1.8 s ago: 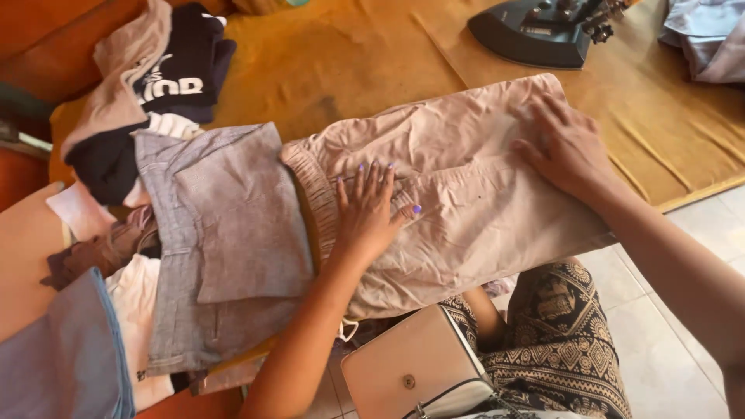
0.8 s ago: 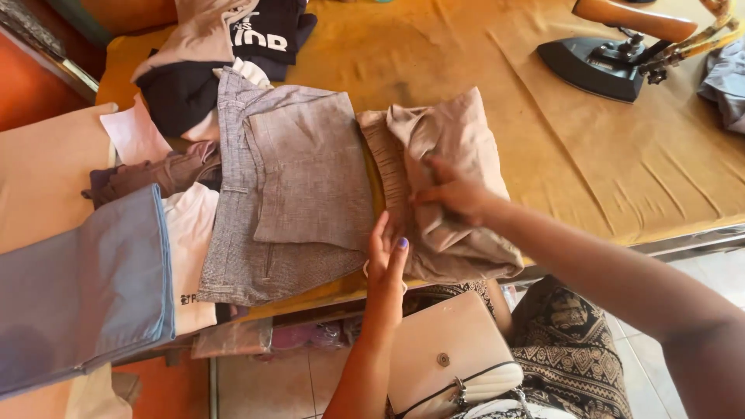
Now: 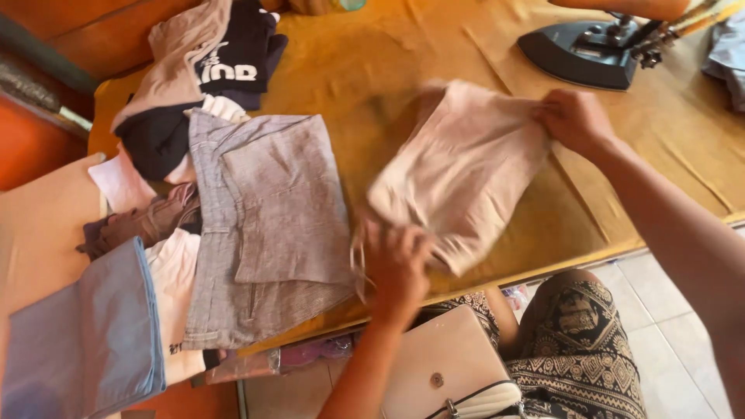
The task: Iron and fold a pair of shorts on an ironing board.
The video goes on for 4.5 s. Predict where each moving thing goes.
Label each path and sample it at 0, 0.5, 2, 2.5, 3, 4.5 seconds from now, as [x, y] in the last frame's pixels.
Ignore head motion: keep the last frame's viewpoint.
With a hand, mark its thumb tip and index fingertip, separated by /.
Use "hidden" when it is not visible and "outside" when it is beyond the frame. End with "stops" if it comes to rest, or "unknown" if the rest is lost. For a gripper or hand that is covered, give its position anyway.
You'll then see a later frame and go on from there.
beige drawstring shorts: [460, 175] [497, 174] [502, 170] [493, 186] [497, 190] [484, 180]
left hand: [423, 258]/[432, 241] [408, 218]/[392, 219] [391, 194]/[384, 195] [401, 209]/[388, 207] [411, 187]/[394, 185] [424, 248]/[412, 232]
right hand: [530, 116]/[537, 114] [594, 200]/[610, 197] [583, 107]/[588, 106] [567, 146]/[576, 145] [562, 132]/[573, 127] [448, 219]/[453, 198]

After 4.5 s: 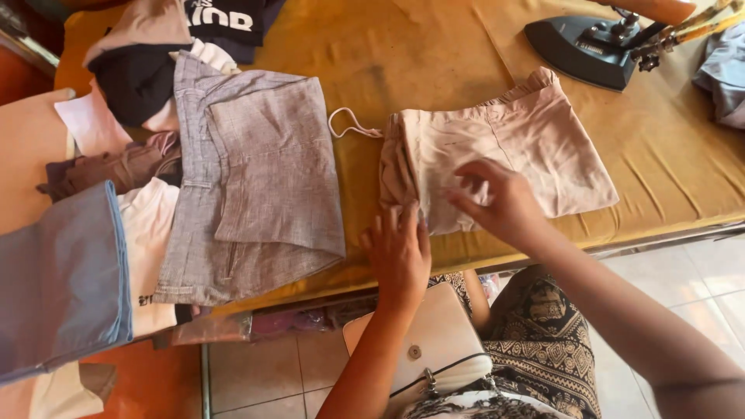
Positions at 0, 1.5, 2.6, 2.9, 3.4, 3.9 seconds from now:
beige drawstring shorts: [495, 157] [505, 154] [477, 171] [477, 174] [480, 172] [497, 173]
left hand: [424, 222]/[414, 204] [426, 215]/[403, 203] [392, 226]/[385, 232] [391, 227]/[391, 233] [395, 230]/[393, 237] [496, 217]/[488, 179]
right hand: [452, 194]/[460, 174] [420, 191]/[421, 164] [579, 186]/[585, 180] [584, 171]/[588, 171] [585, 174]/[591, 167] [543, 177]/[548, 156]

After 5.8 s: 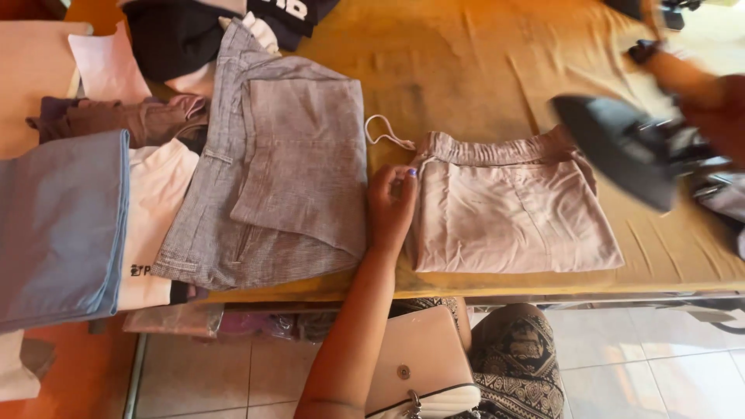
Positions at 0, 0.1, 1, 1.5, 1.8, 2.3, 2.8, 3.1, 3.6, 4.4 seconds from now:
beige drawstring shorts: [512, 207] [503, 210] [499, 228] [498, 209] stops
black iron with wooden handle: hidden [571, 179] [466, 191] [503, 280] [505, 282] [580, 201] [566, 179] [560, 241] [508, 175] [460, 179]
left hand: [411, 173]/[411, 173] [409, 186]/[408, 184] [418, 261]/[407, 266] [413, 248]/[410, 236] [453, 200]/[460, 189] [465, 217]/[449, 178] [466, 215]/[449, 178] [463, 216]/[442, 179] [416, 253]/[402, 238] [419, 267]/[408, 272]

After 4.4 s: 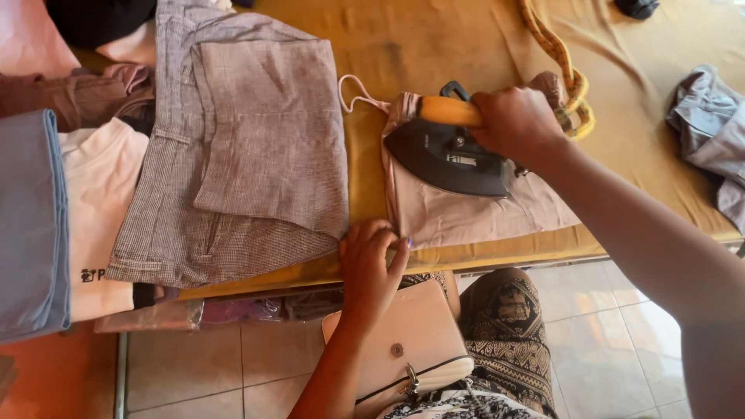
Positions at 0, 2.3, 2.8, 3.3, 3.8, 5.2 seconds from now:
beige drawstring shorts: [477, 198] [477, 198] [497, 171] [520, 177] [233, 67] [279, 138]
black iron with wooden handle: [452, 148] [599, 108] [599, 108] [599, 108] hidden hidden
left hand: [407, 241]/[394, 246] [439, 209]/[430, 174] [407, 249]/[372, 216] [427, 201]/[421, 177] [272, 218]/[210, 186] [334, 252]/[334, 238]
right hand: [471, 127]/[479, 114] [544, 202]/[569, 187] [564, 201]/[566, 191] [603, 142]/[595, 123] unknown

